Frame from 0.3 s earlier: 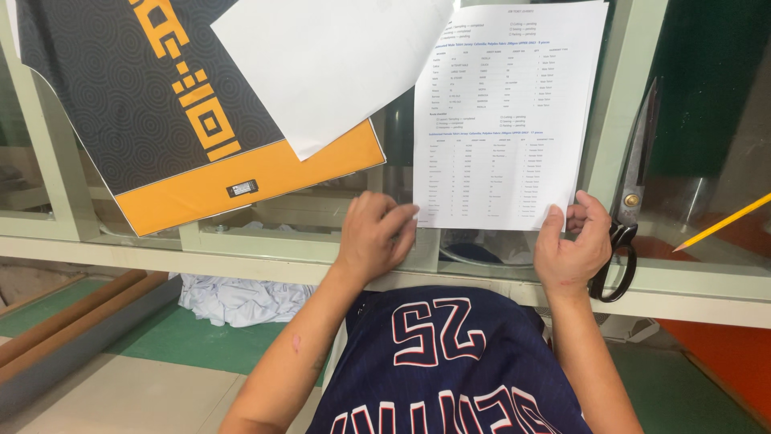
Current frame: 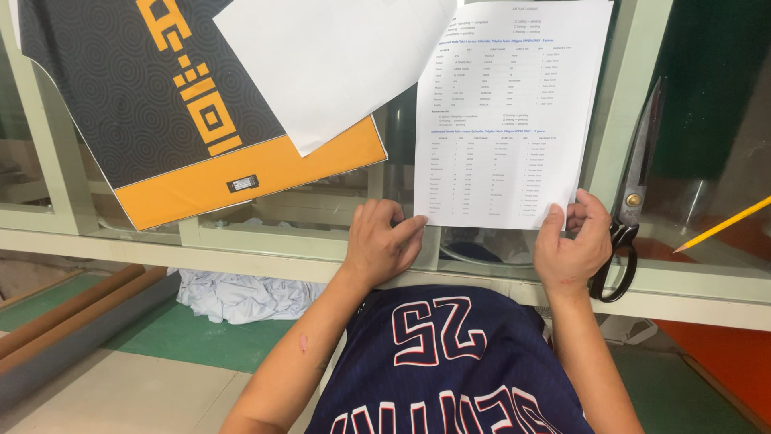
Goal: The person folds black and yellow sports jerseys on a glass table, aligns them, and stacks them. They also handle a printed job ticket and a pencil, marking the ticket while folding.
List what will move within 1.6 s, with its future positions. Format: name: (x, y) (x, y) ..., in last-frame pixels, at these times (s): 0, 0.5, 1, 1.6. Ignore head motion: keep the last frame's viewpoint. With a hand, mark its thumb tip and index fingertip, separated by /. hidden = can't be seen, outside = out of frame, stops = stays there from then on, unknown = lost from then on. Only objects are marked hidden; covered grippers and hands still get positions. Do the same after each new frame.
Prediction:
left hand: (418, 232)/(424, 219) (433, 204)/(428, 175) (447, 167)/(430, 124) (453, 147)/(433, 101)

